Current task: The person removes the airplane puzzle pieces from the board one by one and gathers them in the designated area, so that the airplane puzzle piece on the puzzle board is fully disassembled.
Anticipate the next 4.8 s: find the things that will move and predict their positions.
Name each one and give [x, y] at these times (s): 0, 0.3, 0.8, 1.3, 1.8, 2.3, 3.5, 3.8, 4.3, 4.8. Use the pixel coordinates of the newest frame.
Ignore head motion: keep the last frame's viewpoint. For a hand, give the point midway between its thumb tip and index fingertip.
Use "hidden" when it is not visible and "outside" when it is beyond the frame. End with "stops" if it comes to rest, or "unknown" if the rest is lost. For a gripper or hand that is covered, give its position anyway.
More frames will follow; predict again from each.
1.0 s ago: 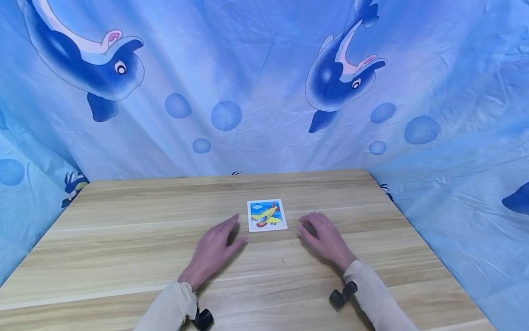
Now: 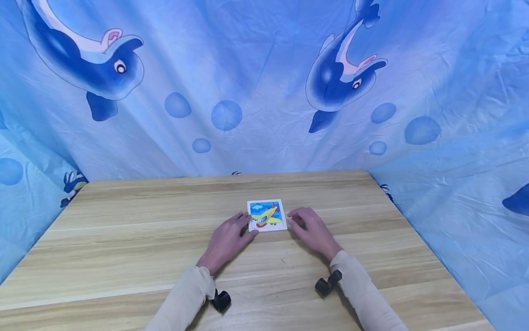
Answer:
right hand: [284, 221] [280, 219] [268, 215] [257, 214] [250, 212] [247, 209] stops

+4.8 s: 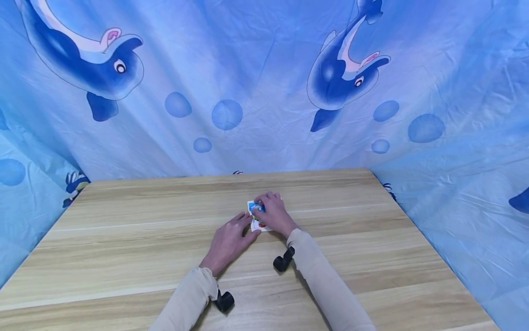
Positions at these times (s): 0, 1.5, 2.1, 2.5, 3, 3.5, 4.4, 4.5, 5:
blue puzzle piece with white cloud: [258, 208] [271, 203] [292, 206] [298, 208] [300, 208] stops
right hand: [248, 207] [269, 201] [288, 204] [294, 206] [297, 208] [298, 208] [298, 210] [298, 209] [293, 204]

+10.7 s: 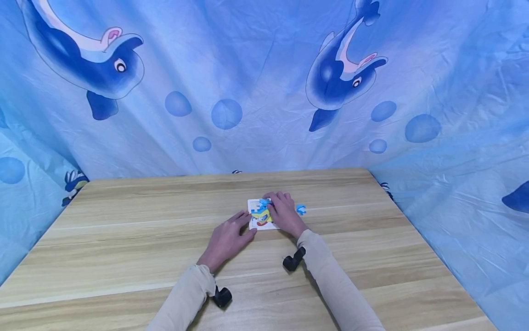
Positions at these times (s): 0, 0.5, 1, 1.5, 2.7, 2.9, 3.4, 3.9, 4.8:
blue sky puzzle piece: [264, 202] [268, 202] [278, 202] [289, 203] [315, 206] stops
right hand: [260, 203] [264, 201] [276, 203] [287, 204] [315, 206] stops

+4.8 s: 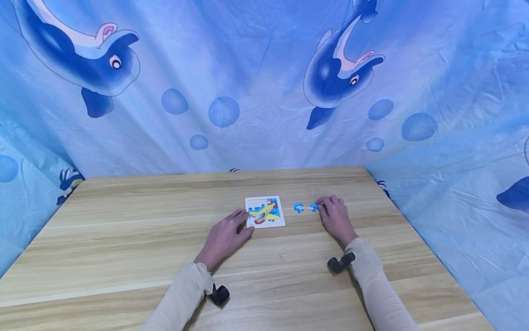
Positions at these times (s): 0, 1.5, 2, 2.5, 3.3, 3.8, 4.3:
right hand: [315, 206] [286, 204] [274, 204] [271, 203] stops

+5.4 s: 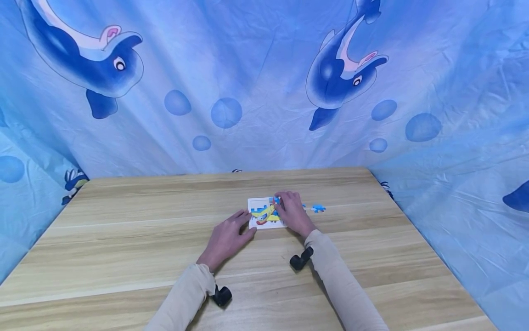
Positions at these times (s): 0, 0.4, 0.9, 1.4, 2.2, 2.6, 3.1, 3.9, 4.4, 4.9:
puzzle piece with red and yellow airplane tail: [276, 201] [276, 202] [276, 201] [276, 201] [278, 200] [283, 199] [299, 199] [319, 200] [331, 203] [336, 204]
right hand: [270, 201] [270, 202] [270, 203] [270, 203] [272, 199] [280, 198] [296, 198] [317, 199] [328, 201] [335, 204]

